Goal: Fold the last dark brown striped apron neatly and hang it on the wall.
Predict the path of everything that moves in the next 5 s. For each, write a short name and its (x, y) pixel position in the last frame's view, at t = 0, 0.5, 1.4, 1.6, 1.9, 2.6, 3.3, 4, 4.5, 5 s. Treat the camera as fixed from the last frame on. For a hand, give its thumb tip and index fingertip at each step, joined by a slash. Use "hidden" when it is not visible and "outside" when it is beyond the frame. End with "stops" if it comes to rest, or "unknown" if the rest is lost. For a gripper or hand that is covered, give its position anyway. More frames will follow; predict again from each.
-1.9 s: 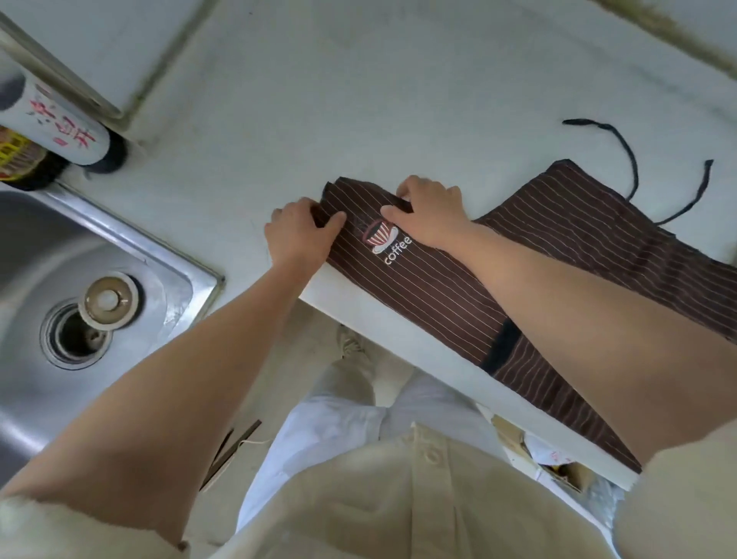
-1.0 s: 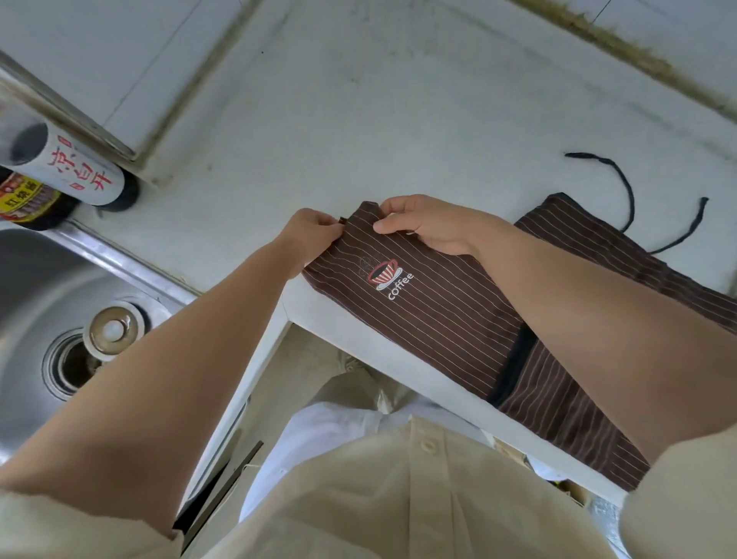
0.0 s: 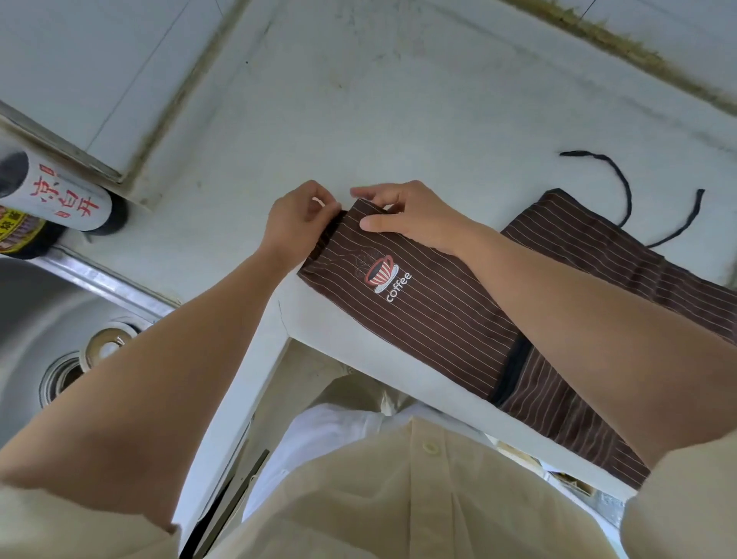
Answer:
dark brown striped apron: (512, 325) (504, 324) (502, 331) (504, 333) (496, 332) (486, 327) (471, 334) (536, 291) (518, 303) (520, 322)
left hand: (335, 201)/(330, 208) (328, 233)/(338, 226) (342, 233)/(314, 228) (330, 234)/(325, 239) (319, 228)/(327, 230) (313, 202)/(312, 217) (325, 243)/(318, 208) (354, 241)/(335, 202) (287, 253)/(239, 239) (332, 283)/(328, 287)
right hand: (361, 222)/(361, 223) (357, 229)/(347, 219) (362, 240)/(357, 235) (359, 225)/(353, 215) (343, 223)/(343, 220) (336, 210)/(334, 184) (325, 198)/(324, 193) (420, 269)/(437, 234) (401, 281)/(419, 244) (404, 295)/(424, 257)

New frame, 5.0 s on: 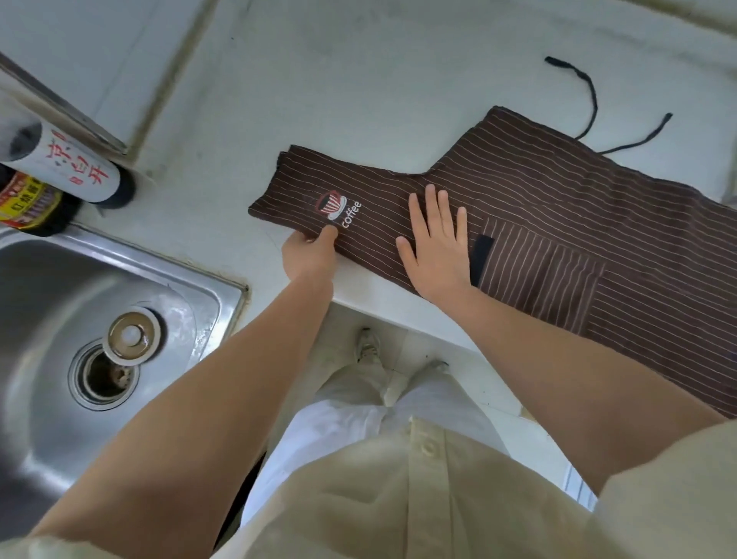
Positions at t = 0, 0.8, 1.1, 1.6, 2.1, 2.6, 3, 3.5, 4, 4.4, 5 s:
dark brown striped apron: (518, 242) (616, 259) (644, 283) (631, 284) (549, 259) (619, 281) (619, 279) (636, 279) (599, 266) (575, 252) (590, 259)
left hand: (332, 228)/(329, 231) (573, 355)/(576, 335) (587, 301)/(581, 283) (514, 271)/(485, 238) (484, 258)/(470, 232) (575, 292)/(563, 254) (583, 321)/(577, 273) (618, 328)/(599, 274) (562, 311)/(556, 258) (561, 299)/(557, 257) (477, 243)/(449, 233)
right hand: (404, 235)/(419, 199) (595, 293)/(584, 288) (681, 298)/(683, 297) (637, 309)/(660, 299) (583, 273)/(573, 279) (717, 331)/(700, 337) (718, 358)/(718, 349) outside (685, 343)/(706, 336) (660, 306)/(658, 311) (665, 314)/(671, 308)

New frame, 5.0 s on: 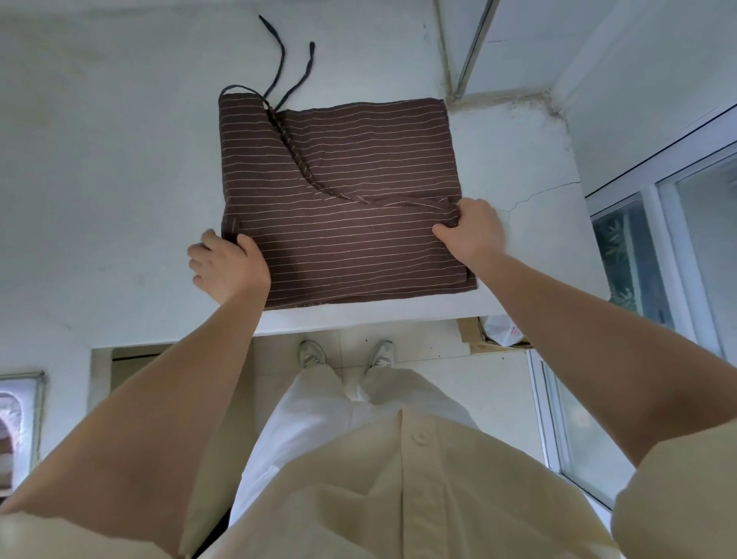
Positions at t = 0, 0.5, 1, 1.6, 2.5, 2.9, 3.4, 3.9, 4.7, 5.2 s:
dark brown striped apron: (346, 203) (341, 209) (344, 211) (338, 218) (336, 227) (336, 215) (337, 201) (322, 185) (325, 169) (331, 166)
left hand: (235, 235)/(216, 237) (216, 265)/(229, 272) (241, 271)/(247, 271) (240, 270)/(215, 238) (256, 311)/(269, 279) (263, 337)/(266, 279) (244, 294)/(247, 272) (225, 212)/(229, 236) (230, 205)/(214, 228) (231, 189)/(223, 195)
right hand: (434, 221)/(444, 212) (446, 233)/(456, 250) (465, 249)/(474, 267) (446, 257)/(475, 229) (420, 291)/(413, 260) (434, 264)/(422, 251) (435, 226)/(444, 242) (444, 202)/(443, 205) (439, 187)/(437, 183) (448, 164)/(447, 176)

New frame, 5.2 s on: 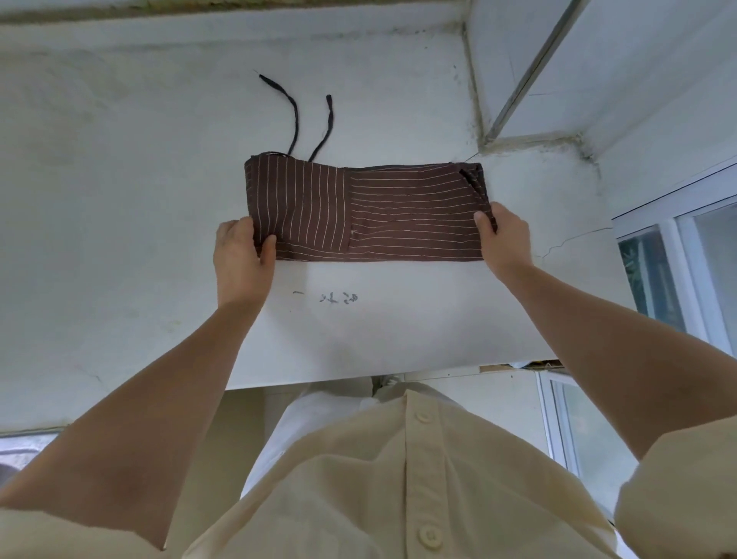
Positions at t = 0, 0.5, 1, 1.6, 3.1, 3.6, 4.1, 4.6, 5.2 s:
dark brown striped apron: (366, 212) (362, 207) (355, 212) (358, 210) (347, 228) (331, 287) (324, 317) (297, 315) (304, 292)
left hand: (266, 237)/(258, 243) (261, 220)/(262, 237) (241, 224)/(248, 241) (302, 210)/(301, 177) (295, 233)/(312, 206) (355, 401)/(355, 324) (292, 400)/(328, 353) (254, 322)/(263, 356) (258, 307)/(261, 313)
right hand: (482, 210)/(480, 220) (481, 200)/(482, 216) (470, 197)/(474, 217) (429, 186)/(447, 152) (418, 230)/(433, 223) (417, 323)/(425, 330) (429, 364)/(385, 314) (352, 311)/(365, 334) (347, 285)/(360, 306)

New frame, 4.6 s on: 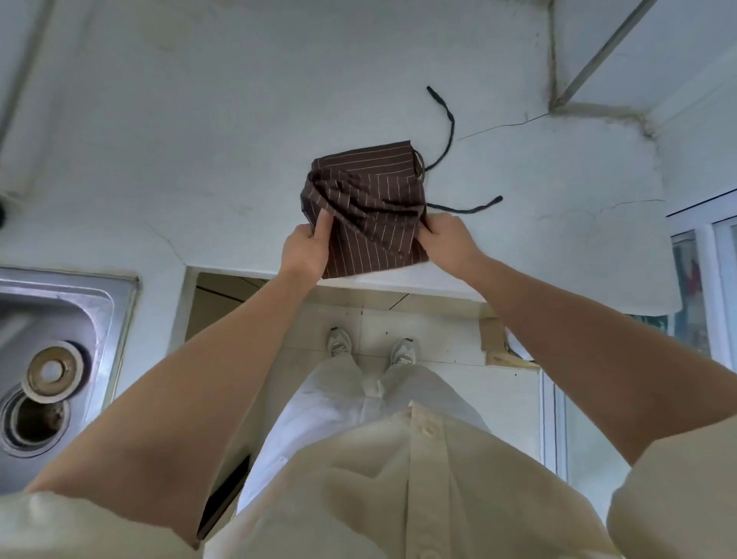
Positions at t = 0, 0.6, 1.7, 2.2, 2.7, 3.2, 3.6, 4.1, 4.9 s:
dark brown striped apron: (366, 213) (373, 199) (375, 191) (375, 177) (376, 164) (376, 165) (382, 182) (378, 184) (373, 221)
left hand: (327, 210)/(328, 245) (331, 200)/(328, 213) (376, 217)/(364, 164) (354, 218)/(361, 203) (352, 173)/(345, 173) (330, 158)/(321, 130) (389, 178)/(365, 155) (381, 189)/(382, 168) (373, 223)/(376, 216)
right hand: (414, 223)/(424, 244) (413, 200)/(420, 224) (385, 198)/(394, 165) (391, 219)/(392, 183) (409, 161)/(420, 183) (406, 155)/(421, 171) (400, 163)/(411, 180) (442, 173)/(433, 160) (544, 163)/(547, 161)

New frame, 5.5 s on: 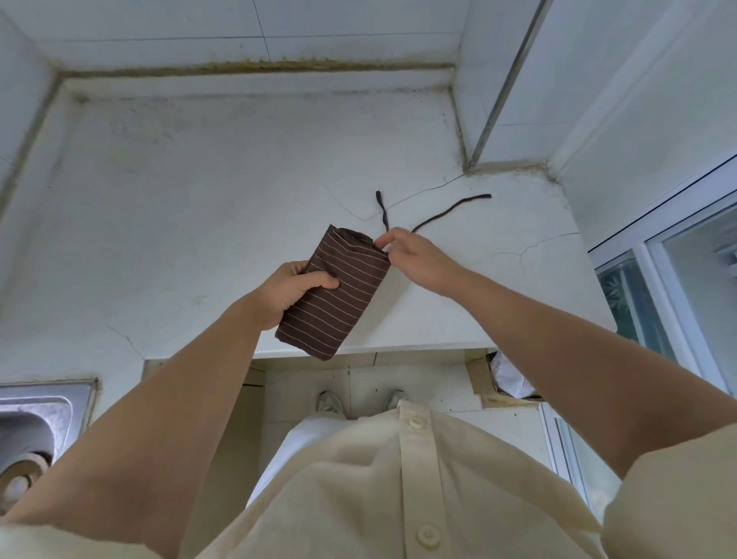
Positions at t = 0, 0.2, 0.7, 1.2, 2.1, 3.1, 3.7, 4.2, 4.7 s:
dark brown striped apron: (334, 292) (332, 285) (367, 263) (390, 239) (401, 306) (355, 223) (384, 218) (374, 276) (377, 279)
left hand: (342, 285)/(337, 281) (335, 263)/(333, 268) (360, 228)/(364, 234) (368, 236)/(375, 249) (398, 277)/(385, 275) (320, 207)/(317, 229) (341, 236)/(336, 256) (348, 268)/(336, 279) (376, 257)/(380, 265)
right hand: (392, 256)/(375, 250) (401, 244)/(389, 251) (372, 236)/(364, 241) (399, 214)/(378, 233) (383, 288)/(391, 282) (364, 232)/(363, 246) (388, 224)/(388, 210) (397, 267)/(376, 271) (399, 277)/(381, 276)

